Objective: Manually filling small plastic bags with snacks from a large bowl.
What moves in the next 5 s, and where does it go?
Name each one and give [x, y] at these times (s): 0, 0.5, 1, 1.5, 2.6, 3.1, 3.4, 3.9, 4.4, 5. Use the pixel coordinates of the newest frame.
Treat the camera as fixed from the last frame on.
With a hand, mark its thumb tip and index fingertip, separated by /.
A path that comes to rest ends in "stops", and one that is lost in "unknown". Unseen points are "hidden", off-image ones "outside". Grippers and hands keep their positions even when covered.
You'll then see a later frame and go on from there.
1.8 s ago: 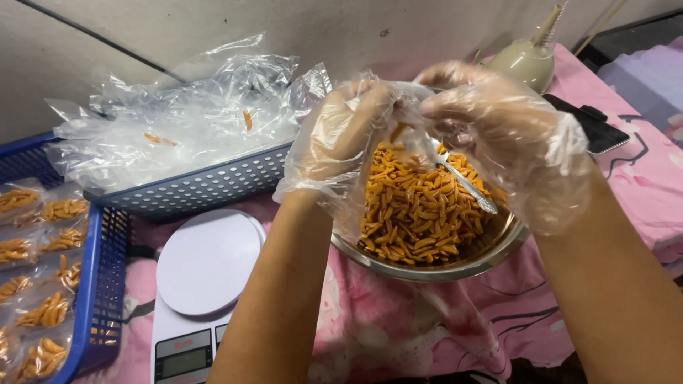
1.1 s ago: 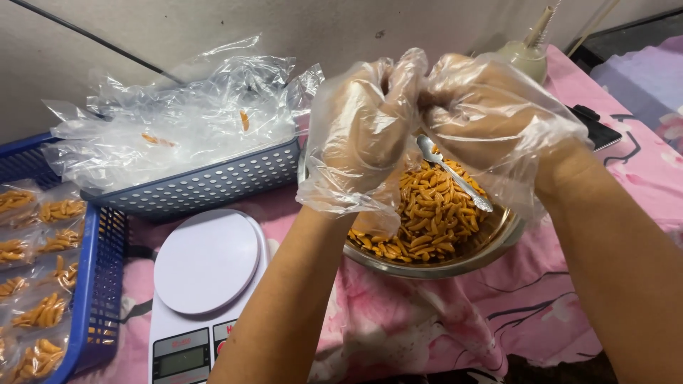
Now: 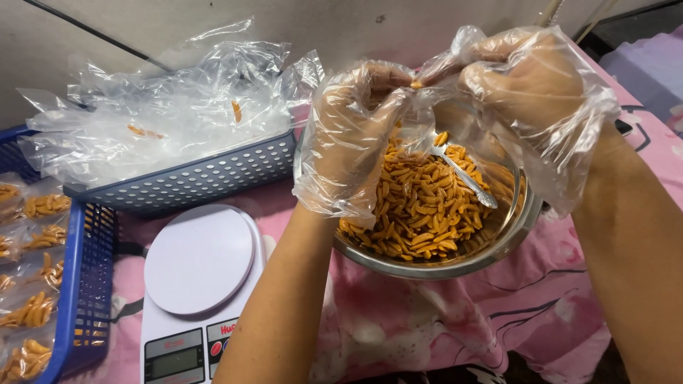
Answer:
small clear plastic snack bag: [414, 115] [416, 116] [421, 120] [429, 113] [438, 112] [436, 111] [441, 115] [436, 119] [440, 114] [444, 121]
left hand: [407, 92]/[413, 84] [404, 90]/[407, 101] [406, 97]/[400, 106] [432, 57]/[449, 51] [453, 82]/[460, 68] [441, 72]/[451, 49] [451, 74]/[463, 75] [450, 86]/[451, 79] [440, 102]/[425, 50] [459, 77]/[469, 50]
right hand: [472, 78]/[461, 82] [466, 80]/[428, 80] [471, 85]/[431, 84] [477, 82]/[491, 102] [525, 98]/[538, 72] [481, 102]/[557, 117] [479, 133]/[476, 101] [470, 147]/[514, 136] [511, 128]/[507, 125] [486, 141]/[514, 82]

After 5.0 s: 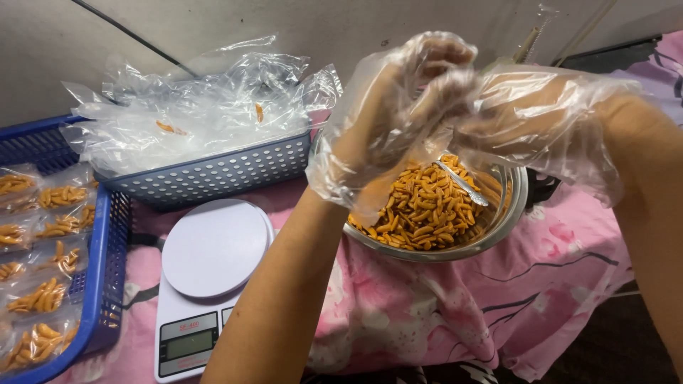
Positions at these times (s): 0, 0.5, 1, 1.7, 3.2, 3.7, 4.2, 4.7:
small clear plastic snack bag: [446, 123] [441, 128] [431, 122] [423, 123] [430, 123] [414, 127] [401, 120] [417, 116]
left hand: [464, 82]/[470, 62] [463, 108]/[464, 103] [443, 95]/[452, 85] [438, 98]/[432, 91] [431, 105]/[442, 81] [414, 114]/[417, 118] [398, 98]/[388, 126] [432, 110]/[428, 111]
right hand: [481, 142]/[502, 96] [500, 67]/[519, 106] [465, 75]/[494, 97] [462, 150]/[477, 157] [447, 133]/[444, 131] [542, 6]/[544, 29] [443, 114]/[453, 118] [417, 139]/[415, 128]

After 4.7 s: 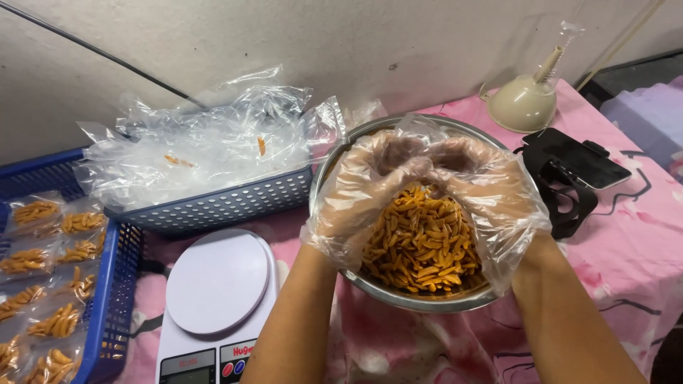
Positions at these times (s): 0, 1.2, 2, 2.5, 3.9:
small clear plastic snack bag: [416, 155] [425, 158] [423, 155] [427, 154] [403, 172]
left hand: [429, 153]/[428, 149] [443, 174]/[436, 150] [402, 164]/[411, 141] [410, 147]/[421, 141] [390, 167]/[399, 171]
right hand: [417, 177]/[417, 164] [450, 180]/[445, 164] [441, 179]/[441, 165] [446, 177]/[447, 162] [385, 220]/[379, 212]

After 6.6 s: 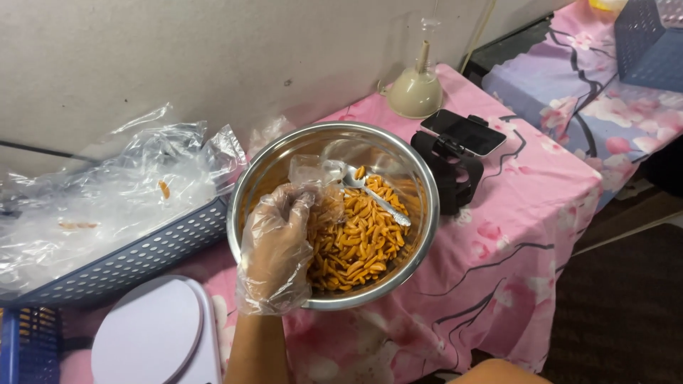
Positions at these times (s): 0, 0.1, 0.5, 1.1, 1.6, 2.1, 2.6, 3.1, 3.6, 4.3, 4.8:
small clear plastic snack bag: [318, 190] [318, 191] [312, 186] [316, 178] [306, 181] [307, 182] [303, 180] [285, 182] stops
left hand: [311, 199]/[321, 192] [311, 197]/[322, 190] [299, 183]/[305, 175] [332, 175]/[322, 168] [311, 187]/[321, 191] [313, 171]/[312, 189] [292, 157]/[300, 168] [280, 159]/[289, 181] [269, 171]/[286, 181] [275, 173]/[286, 182] [274, 176]/[285, 181]

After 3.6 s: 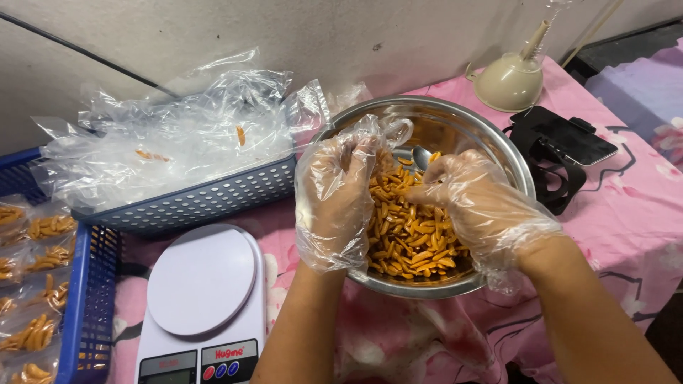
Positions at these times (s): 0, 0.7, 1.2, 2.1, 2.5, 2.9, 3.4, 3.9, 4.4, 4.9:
left hand: [367, 136]/[379, 151] [370, 140]/[375, 153] [368, 143]/[374, 151] [372, 145]/[376, 143] [373, 148]/[379, 153] [386, 146]/[375, 155] [393, 139]/[389, 152] [369, 147]/[370, 127] [366, 146]/[366, 127] [376, 142]/[373, 122]
right hand: [438, 211]/[404, 199] [436, 204]/[443, 200] [480, 236]/[487, 230] [471, 219]/[494, 224] [456, 185]/[451, 179] [421, 155]/[421, 141] [424, 149]/[407, 146] [398, 170]/[395, 162] [396, 188]/[394, 177] [402, 166]/[410, 159]

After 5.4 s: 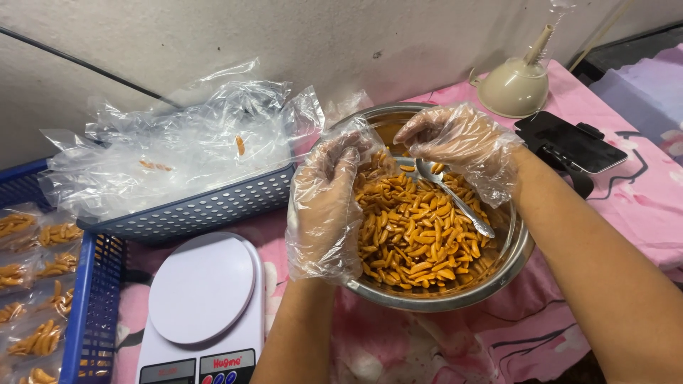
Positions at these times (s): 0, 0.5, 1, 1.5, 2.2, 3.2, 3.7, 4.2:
right hand: [413, 159]/[398, 133] [427, 148]/[400, 124] [412, 129]/[409, 120] [415, 117]/[432, 114] [422, 121]/[421, 120] [418, 128]/[445, 129] [428, 140]/[434, 132] [405, 149]/[427, 156]

